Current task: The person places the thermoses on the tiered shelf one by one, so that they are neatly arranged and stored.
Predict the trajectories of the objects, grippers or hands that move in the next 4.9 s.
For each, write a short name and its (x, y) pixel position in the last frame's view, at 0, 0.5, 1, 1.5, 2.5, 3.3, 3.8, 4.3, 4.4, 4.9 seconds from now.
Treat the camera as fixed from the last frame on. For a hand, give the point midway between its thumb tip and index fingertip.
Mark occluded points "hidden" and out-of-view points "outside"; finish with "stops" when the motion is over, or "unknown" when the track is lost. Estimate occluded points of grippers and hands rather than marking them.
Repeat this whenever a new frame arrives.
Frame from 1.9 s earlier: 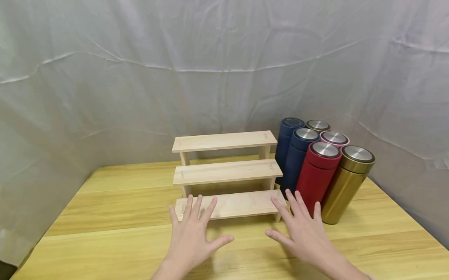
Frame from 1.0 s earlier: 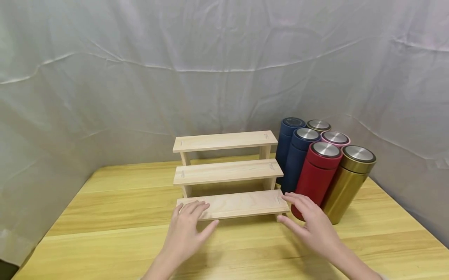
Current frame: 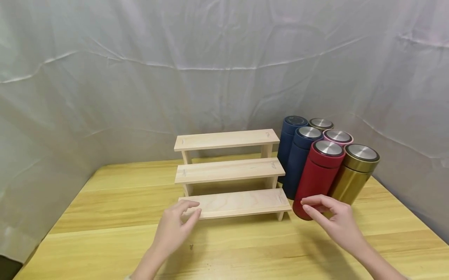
gold thermos: (351, 184) (351, 184) (351, 184) (351, 184) (350, 183) (352, 185) (361, 189) (359, 186) (357, 184) (337, 178)
left hand: (202, 208) (190, 204) (182, 202) (181, 205) (186, 206) stops
right hand: (305, 206) (321, 204) (340, 201) (360, 195) (354, 186) (351, 189) (361, 192) (356, 192) (353, 193) (336, 185)

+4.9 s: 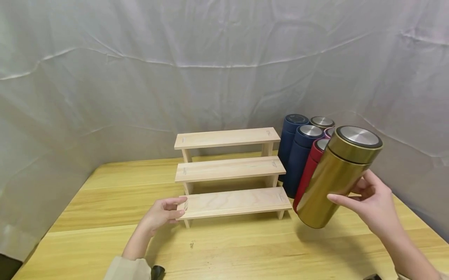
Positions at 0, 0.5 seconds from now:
gold thermos: (339, 177) (317, 168)
right hand: (337, 184) (316, 176)

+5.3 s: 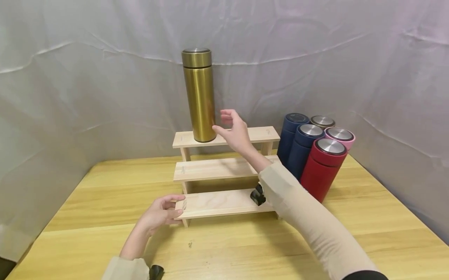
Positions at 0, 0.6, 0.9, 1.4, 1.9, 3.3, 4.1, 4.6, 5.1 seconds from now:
right hand: (218, 119) (233, 129) (240, 135) (253, 146) (266, 155) (323, 187) (339, 187) (331, 181) (322, 181)

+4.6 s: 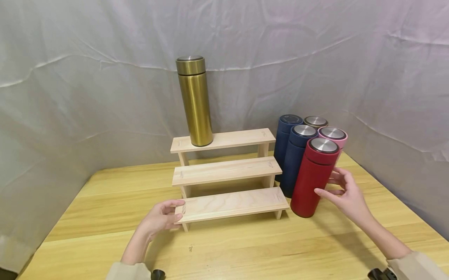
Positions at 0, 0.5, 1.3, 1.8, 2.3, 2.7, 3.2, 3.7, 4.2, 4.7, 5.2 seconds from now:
red thermos: (314, 177) (314, 178) (317, 179) (322, 176) (321, 164) (318, 153) (306, 144) (296, 130) (283, 115) (269, 106) (253, 97)
right hand: (327, 179) (318, 180) (320, 182) (327, 180) (325, 168) (319, 156) (307, 146) (297, 132) (285, 118) (270, 107) (255, 98)

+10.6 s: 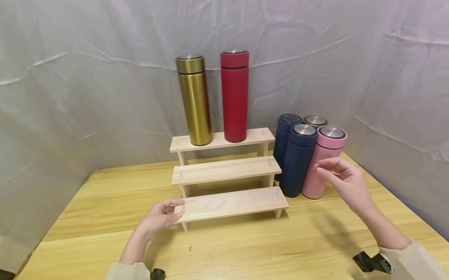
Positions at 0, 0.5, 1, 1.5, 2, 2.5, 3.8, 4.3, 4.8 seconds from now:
pink thermos: (323, 163) (323, 163) (323, 163) (323, 163) (322, 161) (326, 163) (332, 158) hidden hidden
right hand: (320, 168) (336, 168) (340, 163) (333, 158) (328, 159) (333, 162) (337, 160) (328, 152) (314, 144)

